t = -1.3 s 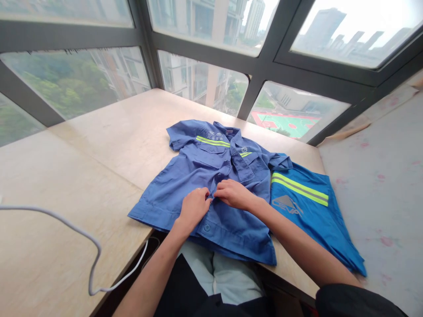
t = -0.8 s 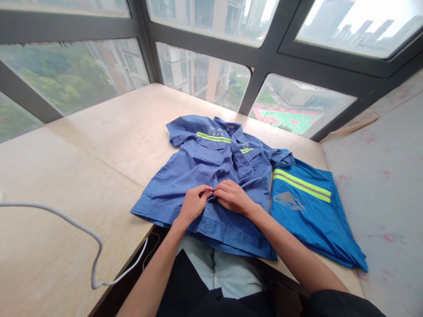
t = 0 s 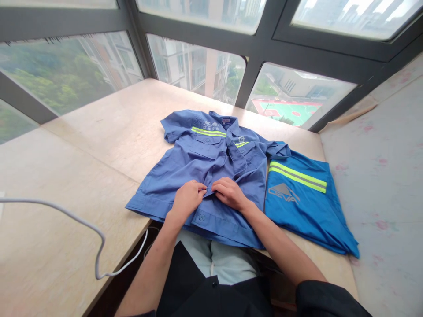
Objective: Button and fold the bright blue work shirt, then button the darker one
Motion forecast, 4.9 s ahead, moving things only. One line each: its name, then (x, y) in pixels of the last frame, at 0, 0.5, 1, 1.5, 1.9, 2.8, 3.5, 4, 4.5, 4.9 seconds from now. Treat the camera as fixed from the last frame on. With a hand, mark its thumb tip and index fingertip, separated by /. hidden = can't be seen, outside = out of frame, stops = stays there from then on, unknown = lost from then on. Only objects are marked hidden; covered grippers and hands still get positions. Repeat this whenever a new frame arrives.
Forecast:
left hand: (206, 190)/(208, 190) (210, 184)/(209, 190) (209, 185)/(209, 189) (211, 183)/(211, 188) (212, 185)/(211, 190) (209, 191)/(214, 191) (209, 192)/(214, 192) (214, 193)/(213, 193) (209, 191)/(213, 191) (208, 189)/(212, 190)
right hand: (214, 190)/(212, 192) (214, 191)/(212, 191) (214, 191)/(214, 191) (214, 191)/(213, 193) (213, 191)/(213, 188) (214, 189)/(209, 187) (216, 188)/(210, 186) (216, 187)/(212, 183) (217, 186)/(216, 188) (211, 194)/(213, 189)

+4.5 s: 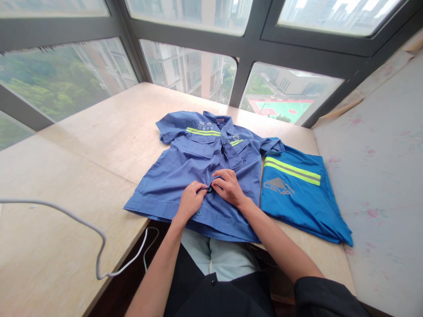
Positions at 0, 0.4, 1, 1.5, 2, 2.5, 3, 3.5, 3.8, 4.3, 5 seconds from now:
left hand: (205, 189)/(210, 189) (204, 187)/(208, 188) (209, 187)/(208, 192) (206, 186)/(206, 192) (203, 187)/(201, 194) (201, 190)/(193, 178) (196, 191)/(190, 177) (204, 201)/(190, 178) (206, 212)/(191, 180) (205, 232)/(196, 197) (208, 169)/(211, 171)
right hand: (213, 183)/(212, 186) (207, 191)/(209, 187) (210, 190)/(209, 189) (210, 191)/(208, 190) (206, 192)/(207, 188) (205, 194)/(206, 188) (217, 207)/(212, 188) (233, 215)/(231, 217) (233, 224)/(229, 222) (230, 172)/(223, 162) (219, 173)/(211, 167)

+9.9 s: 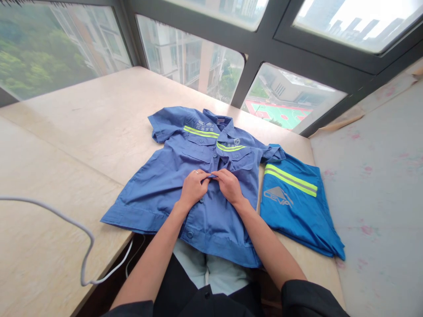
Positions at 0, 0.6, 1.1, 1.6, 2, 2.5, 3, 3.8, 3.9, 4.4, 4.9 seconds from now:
left hand: (208, 178)/(213, 175) (208, 178)/(214, 176) (209, 175)/(211, 179) (207, 174)/(208, 176) (206, 174)/(209, 171) (211, 186)/(203, 168) (200, 182)/(203, 170) (207, 151)/(204, 145) (209, 151)/(207, 148) (210, 156)/(207, 146) (211, 156)/(207, 147)
right hand: (216, 176)/(209, 174) (218, 176)/(211, 176) (217, 175)/(216, 175) (210, 179)/(210, 176) (210, 177)/(209, 176) (208, 205)/(213, 185) (213, 210)/(215, 189) (217, 188)/(217, 183) (221, 168)/(219, 166) (209, 147)/(221, 139) (228, 138)/(229, 138)

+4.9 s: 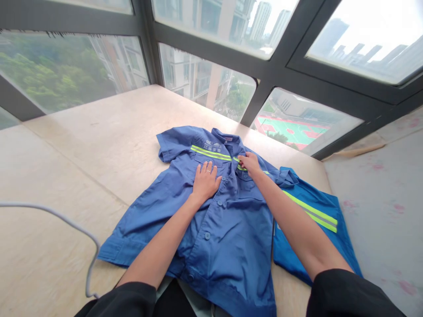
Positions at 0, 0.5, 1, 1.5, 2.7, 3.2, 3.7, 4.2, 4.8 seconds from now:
left hand: (221, 178)/(217, 167) (220, 178)/(216, 166) (221, 181)/(220, 174) (224, 181)/(226, 183) (229, 174)/(228, 177) (230, 173)/(228, 177) (228, 175)/(229, 179) (231, 175)/(229, 179) (231, 177)/(227, 176)
right hand: (238, 159)/(239, 159) (236, 169)/(230, 154) (239, 187)/(229, 186) (233, 181)/(229, 183) (234, 177)/(229, 174) stops

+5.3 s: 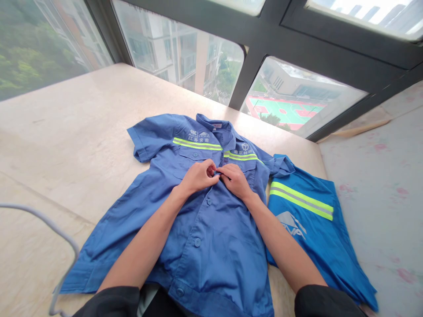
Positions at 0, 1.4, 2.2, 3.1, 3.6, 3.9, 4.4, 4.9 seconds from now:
left hand: (218, 177)/(216, 173) (213, 176)/(216, 174) (213, 171)/(217, 165) (212, 171)/(219, 168) (212, 174)/(222, 164) (210, 170)/(219, 164) (210, 171)/(216, 169) (208, 171)/(214, 157)
right hand: (220, 174)/(214, 171) (220, 172)/(217, 170) (217, 177)/(216, 172) (222, 171)/(219, 170) (226, 169)/(225, 157) (225, 170)/(219, 158) (226, 168)/(222, 166) (228, 166)/(228, 157)

